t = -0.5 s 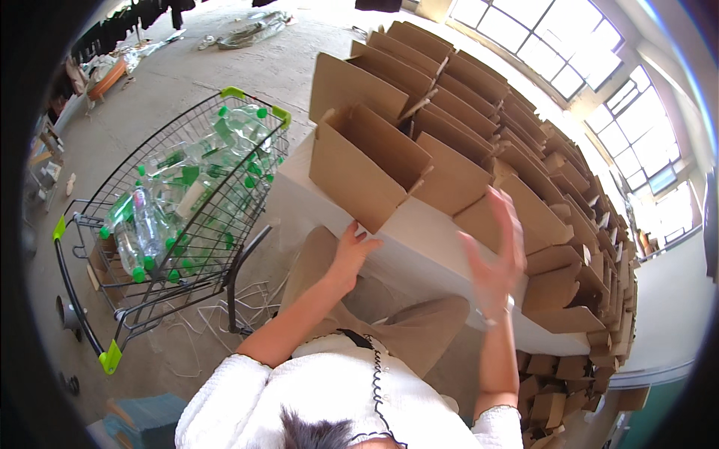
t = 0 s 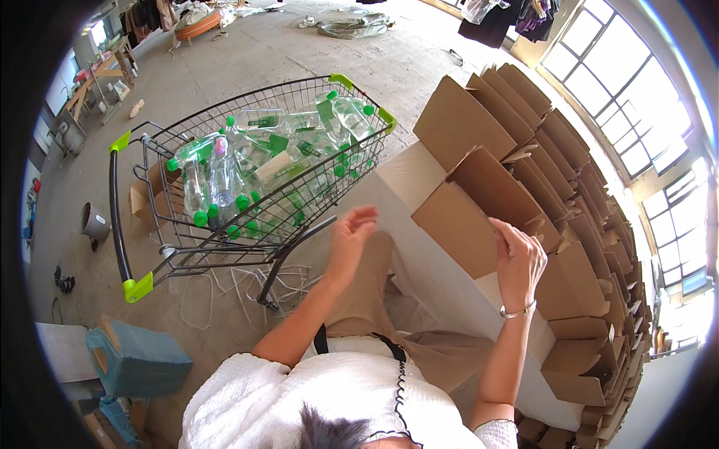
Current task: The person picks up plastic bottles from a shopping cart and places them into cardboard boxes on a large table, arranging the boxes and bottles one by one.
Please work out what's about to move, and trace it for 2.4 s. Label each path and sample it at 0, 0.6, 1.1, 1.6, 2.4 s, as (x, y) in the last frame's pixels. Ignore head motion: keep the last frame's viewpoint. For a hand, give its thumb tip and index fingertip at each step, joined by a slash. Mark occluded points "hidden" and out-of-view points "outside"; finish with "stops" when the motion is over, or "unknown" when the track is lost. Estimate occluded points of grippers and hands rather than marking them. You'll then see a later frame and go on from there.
clear plastic bottle with green cap: (353, 117) (348, 110) (368, 111) (482, 130) (478, 224)
left hand: (373, 224)/(376, 210) (359, 112)/(326, 117) (379, 118)/(358, 101) (496, 164)/(496, 103) (466, 214)/(471, 214)
right hand: (498, 237)/(491, 223) (484, 267)/(479, 230) (485, 268)/(483, 227) (482, 255)/(482, 227) (473, 247)/(475, 241)

